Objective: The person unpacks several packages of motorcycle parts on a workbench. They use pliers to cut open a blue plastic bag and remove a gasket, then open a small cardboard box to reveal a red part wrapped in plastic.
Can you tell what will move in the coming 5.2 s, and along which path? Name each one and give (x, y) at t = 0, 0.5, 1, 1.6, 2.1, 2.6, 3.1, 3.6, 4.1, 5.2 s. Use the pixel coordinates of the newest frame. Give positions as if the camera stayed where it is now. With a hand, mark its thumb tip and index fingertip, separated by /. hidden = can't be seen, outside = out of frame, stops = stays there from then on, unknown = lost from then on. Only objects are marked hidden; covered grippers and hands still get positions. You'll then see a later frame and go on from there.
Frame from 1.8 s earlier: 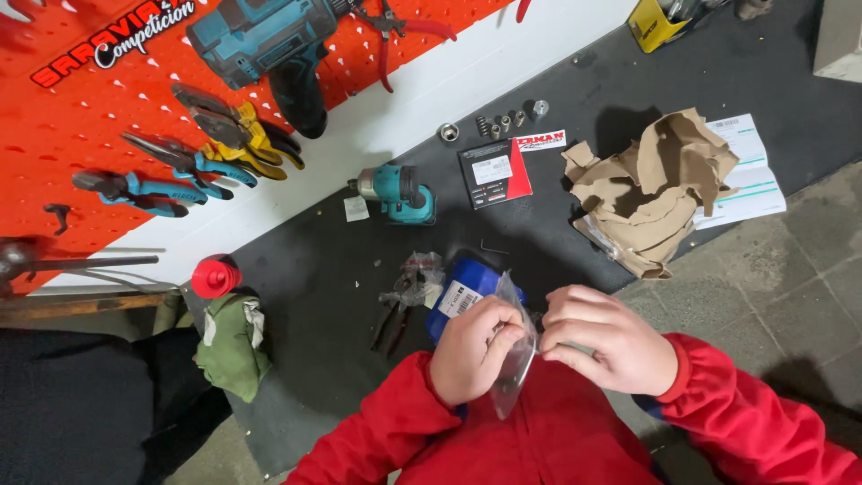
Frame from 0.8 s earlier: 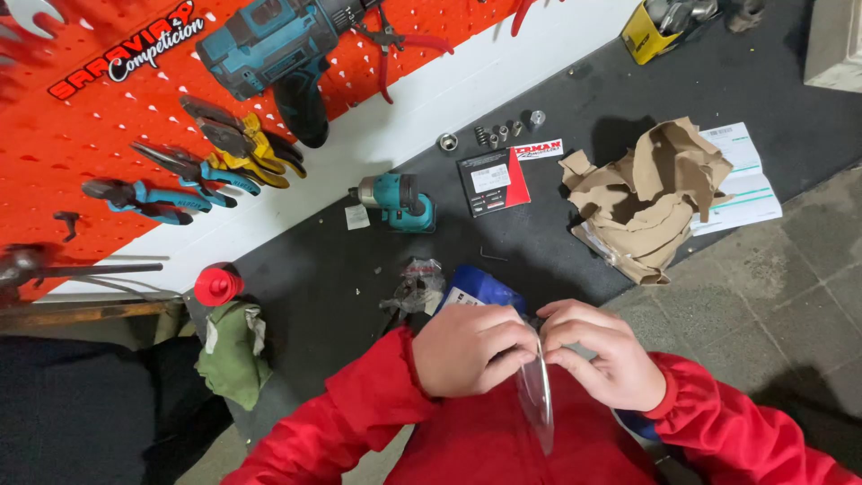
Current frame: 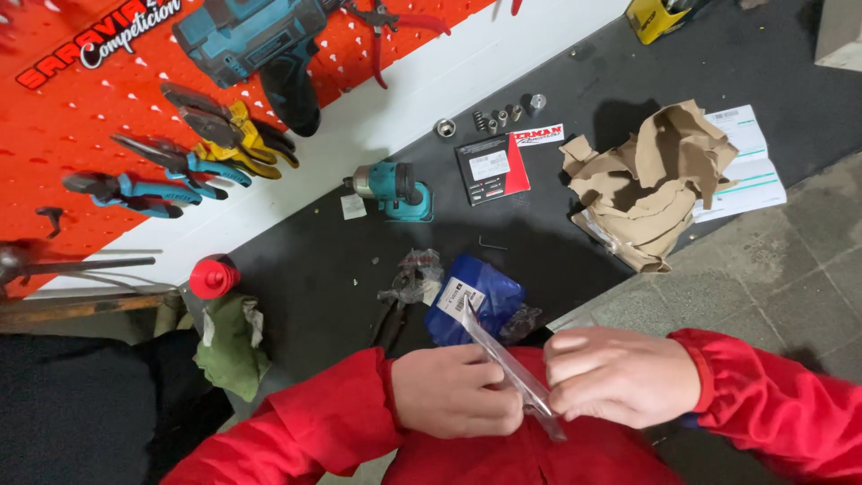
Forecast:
silver metal gasket: (519, 377) (538, 369) (524, 384) hidden hidden (543, 413) (559, 387) (545, 374) (537, 362) (523, 372)
clear plastic gasket bag: (512, 366) (535, 366) (509, 368) (561, 393) (551, 397) (540, 401) (552, 385) (535, 375) (527, 364) (520, 361)
left hand: (501, 411)/(512, 407) (538, 397)/(529, 387) (506, 440)/(509, 430) (528, 439)/(535, 428) unknown
right hand: (569, 424)/(570, 414) (549, 406)/(546, 375) (572, 433)/(576, 422) (617, 443)/(625, 420) unknown

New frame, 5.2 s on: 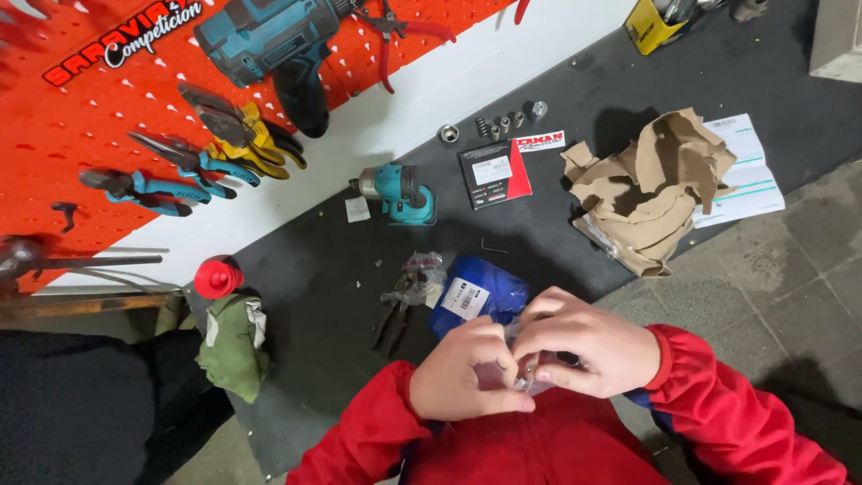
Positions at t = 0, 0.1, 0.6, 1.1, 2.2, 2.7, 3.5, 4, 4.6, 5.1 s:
silver metal gasket: (525, 375) (526, 375) (568, 276) (553, 266) (542, 294) (524, 276) (550, 257) (544, 264) stops
clear plastic gasket bag: (523, 361) (518, 359) (494, 315) (423, 273) (410, 270) stops
left hand: (523, 411)/(505, 382) (522, 406)/(510, 375) (444, 319)/(452, 320) (421, 283)/(400, 259) (512, 315)/(518, 310) (488, 312)/(507, 301) (492, 285)/(487, 246) (471, 272)/(486, 260) (475, 287)/(481, 248) (480, 300)/(486, 259)
right hand: (535, 378)/(520, 359) (531, 382)/(518, 367) (613, 263)/(596, 272) (609, 264)/(587, 247) (552, 326)/(558, 313) (578, 275)/(554, 271) (606, 269)/(588, 259) (605, 273)/(590, 255) (600, 281)/(596, 250) (602, 280)/(606, 237)

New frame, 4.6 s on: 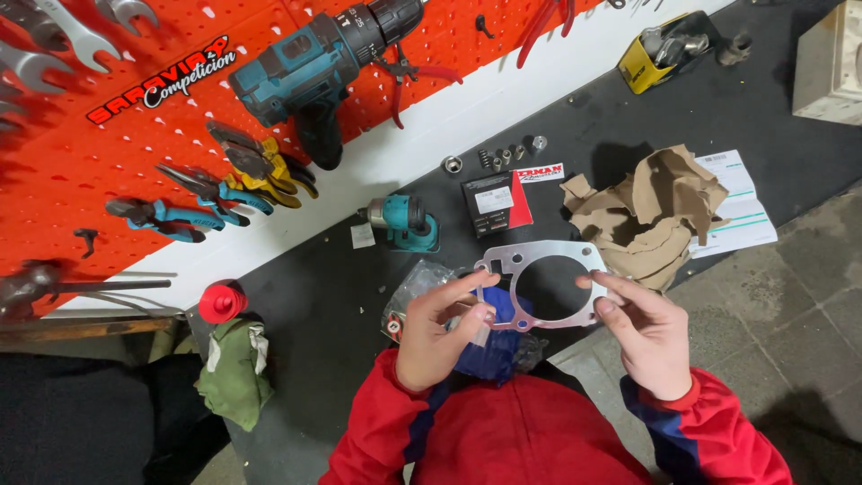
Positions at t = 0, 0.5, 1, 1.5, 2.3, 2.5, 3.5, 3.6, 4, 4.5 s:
silver metal gasket: (541, 286) (543, 291) (548, 295) (549, 307) (549, 287) (544, 288) (529, 327) (533, 316) (509, 245) (493, 210)
left hand: (479, 311)/(485, 273) (484, 323)/(490, 283) (492, 328)/(501, 292) (488, 315)/(489, 301) (477, 322)/(491, 285) (481, 326)/(489, 286) (508, 336)/(517, 314) (500, 330)/(508, 320) (457, 321)/(453, 304) (421, 327)/(402, 305)
right hand: (601, 306)/(596, 276) (603, 305)/(606, 263) (606, 306)/(606, 266) (609, 305)/(606, 290) (604, 305)/(608, 283) (601, 304)/(612, 272) (550, 315)/(533, 323) (557, 298)/(541, 310) (531, 247)/(527, 248) (518, 261)/(523, 254)

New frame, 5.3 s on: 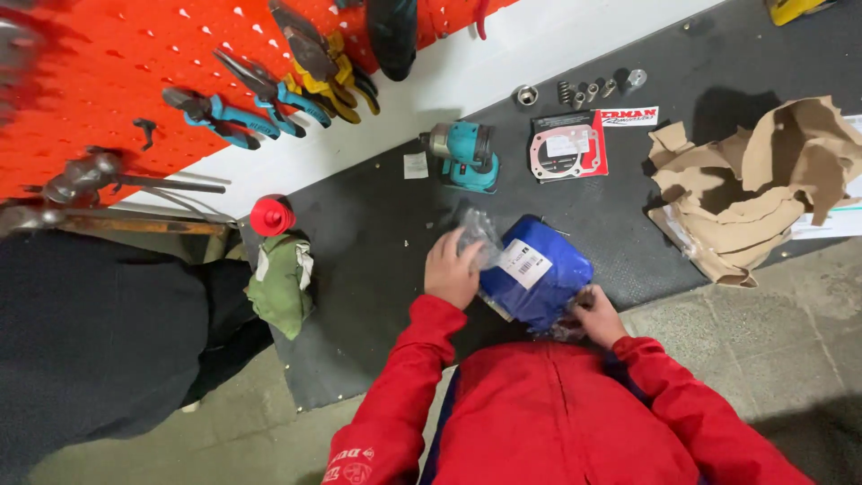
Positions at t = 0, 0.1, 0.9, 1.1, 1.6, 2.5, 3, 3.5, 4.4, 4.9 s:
clear plastic gasket bag: (473, 240) (477, 239) (487, 250) (486, 246) (497, 254) (551, 279) (574, 270) (535, 249) (519, 278) (519, 309)
blue plastic bag with white label: (536, 272) (541, 273) (545, 275) (549, 274) (558, 274) (585, 273) (618, 252) (464, 319) (461, 333) (454, 295)
crumpled clear plastic wrapper: (566, 327) (567, 323) (566, 328) (572, 330) (581, 332) hidden hidden hidden hidden (556, 347)
left hand: (469, 259)/(475, 240) (482, 267)/(488, 238) (477, 304)/(489, 254) (467, 274)/(484, 249) (488, 269)/(490, 266) (556, 324)/(557, 284) (565, 310)/(554, 288) (521, 266)/(556, 272) (566, 311)/(577, 308) (495, 291)/(498, 286)
right hand: (571, 303)/(577, 294) (579, 296)/(577, 289) (567, 289)/(570, 278) (575, 292)/(577, 281) (582, 288)/(584, 280) (560, 278)/(556, 268) (585, 275)/(581, 266) (551, 286)/(555, 266) (535, 346)/(539, 294) (548, 311)/(559, 295)

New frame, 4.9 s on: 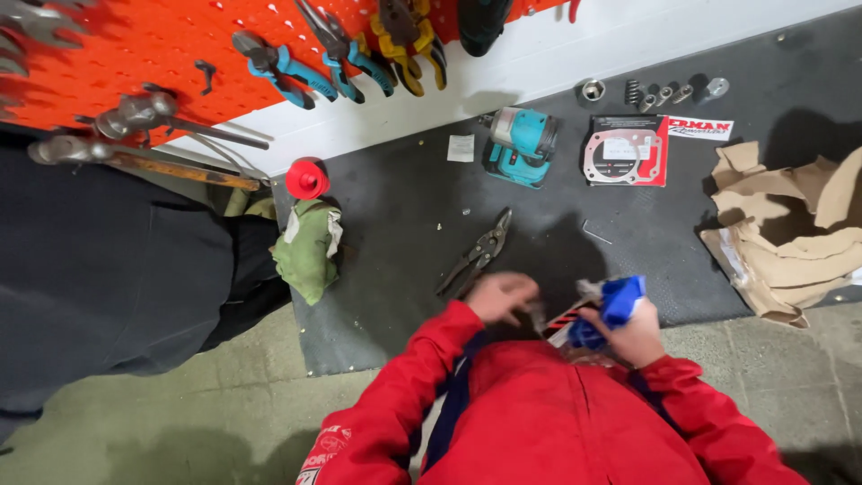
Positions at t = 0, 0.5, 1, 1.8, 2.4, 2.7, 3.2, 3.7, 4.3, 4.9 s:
clear plastic gasket bag: (571, 313) (582, 314) (587, 304) (547, 329) (564, 317) (569, 310) (570, 324) (632, 284) (602, 296) hidden
blue plastic bag with white label: (613, 306) (626, 309) (633, 303) (594, 302) (613, 298) (622, 296) (619, 301) (687, 284) (652, 294) (599, 272)
crumpled clear plastic wrapper: (586, 354) (591, 354) (587, 351) (565, 357) (557, 350) (532, 345) (532, 346) (565, 312) (547, 261) hidden
left hand: (527, 287)/(529, 282) (446, 230)/(445, 227) (470, 212)/(472, 212) (584, 293)/(579, 286) (593, 287)/(603, 281) (585, 290)/(595, 276) (590, 303)/(613, 295) (548, 303)/(555, 270) (547, 258)/(552, 243) (615, 310)/(617, 241)
right hand: (581, 316)/(594, 301) (599, 309)/(618, 295) (608, 300)/(629, 284) (567, 315)/(574, 281) (579, 300)/(587, 268) (586, 298)/(594, 268) (584, 303)/(594, 267) (659, 277)/(675, 257) (633, 289)/(648, 270) (578, 294)/(592, 254)

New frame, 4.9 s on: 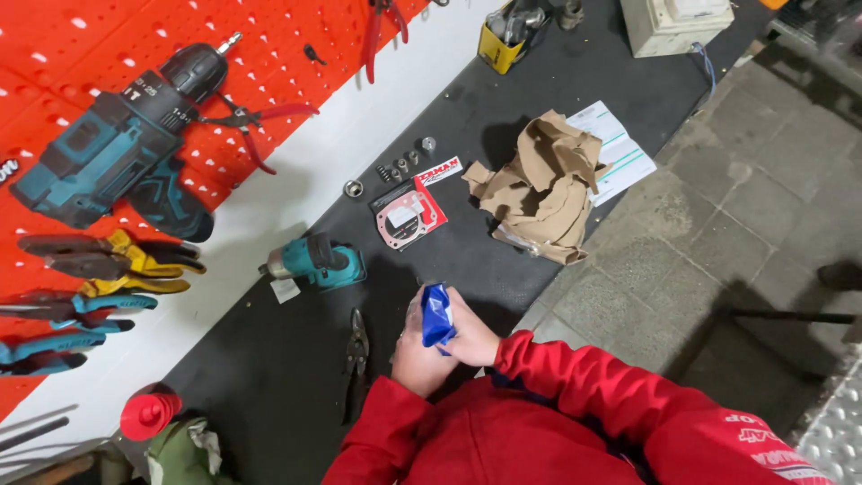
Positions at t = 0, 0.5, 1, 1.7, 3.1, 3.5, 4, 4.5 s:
blue plastic bag with white label: (436, 317) (426, 298) (469, 361) (530, 374) (834, 378) (824, 442) outside outside
left hand: (463, 338)/(428, 288) (452, 325)/(451, 311) (488, 388)/(490, 352) (480, 406)/(476, 357) unknown
right hand: (438, 342)/(425, 306) (427, 347)/(443, 273) (477, 424)/(454, 351) (527, 420)/(547, 382) (801, 384)/(851, 400) (819, 445)/outside outside outside

